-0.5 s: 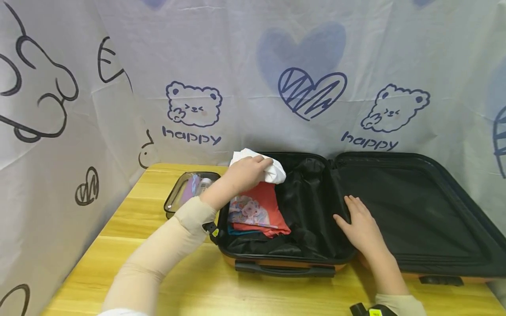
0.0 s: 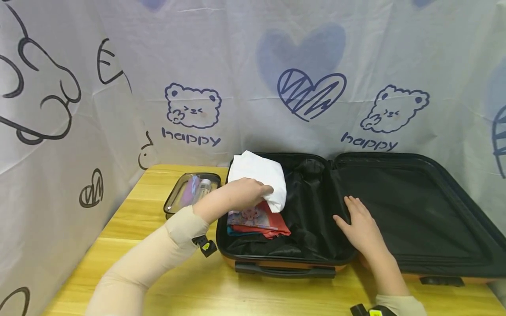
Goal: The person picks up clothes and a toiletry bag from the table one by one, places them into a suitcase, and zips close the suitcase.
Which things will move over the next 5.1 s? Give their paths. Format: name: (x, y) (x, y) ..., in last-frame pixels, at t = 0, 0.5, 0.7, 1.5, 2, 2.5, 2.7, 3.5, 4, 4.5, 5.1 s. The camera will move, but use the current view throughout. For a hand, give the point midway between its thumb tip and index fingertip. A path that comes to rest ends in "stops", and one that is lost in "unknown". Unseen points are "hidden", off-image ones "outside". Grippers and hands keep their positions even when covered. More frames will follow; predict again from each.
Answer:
folded white garment: (258, 178) (257, 189) (257, 191) (258, 198) (258, 200) (255, 197) stops
left hand: (264, 196) (267, 213) (266, 201) (261, 188) (260, 193) (258, 188) (257, 184) (225, 175) (205, 175) (191, 180) (188, 186)

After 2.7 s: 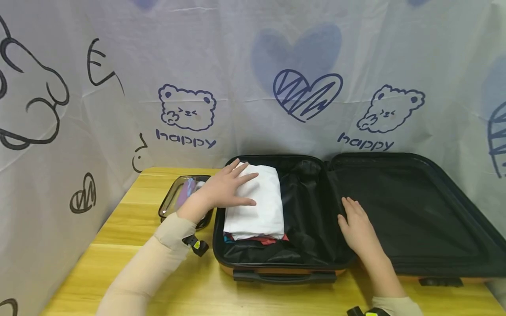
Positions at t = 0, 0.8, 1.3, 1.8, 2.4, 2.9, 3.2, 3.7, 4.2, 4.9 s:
left hand: (254, 186) (221, 178) (201, 179) (187, 183) (184, 189) (180, 194) (181, 198) (174, 195) (176, 188) (178, 178)

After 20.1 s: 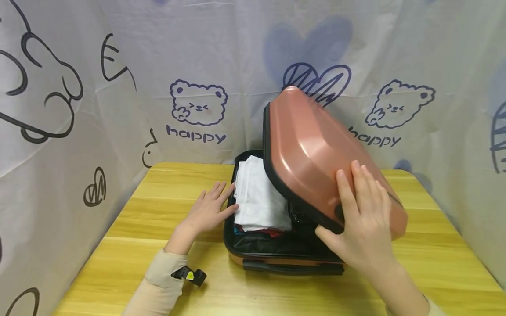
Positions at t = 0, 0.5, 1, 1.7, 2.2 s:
rose-gold suitcase lid with black lining: (329, 165) (313, 177) (306, 181) (300, 183) (293, 185)
right hand: (322, 196) (298, 218) (287, 229) (275, 233) (260, 230)

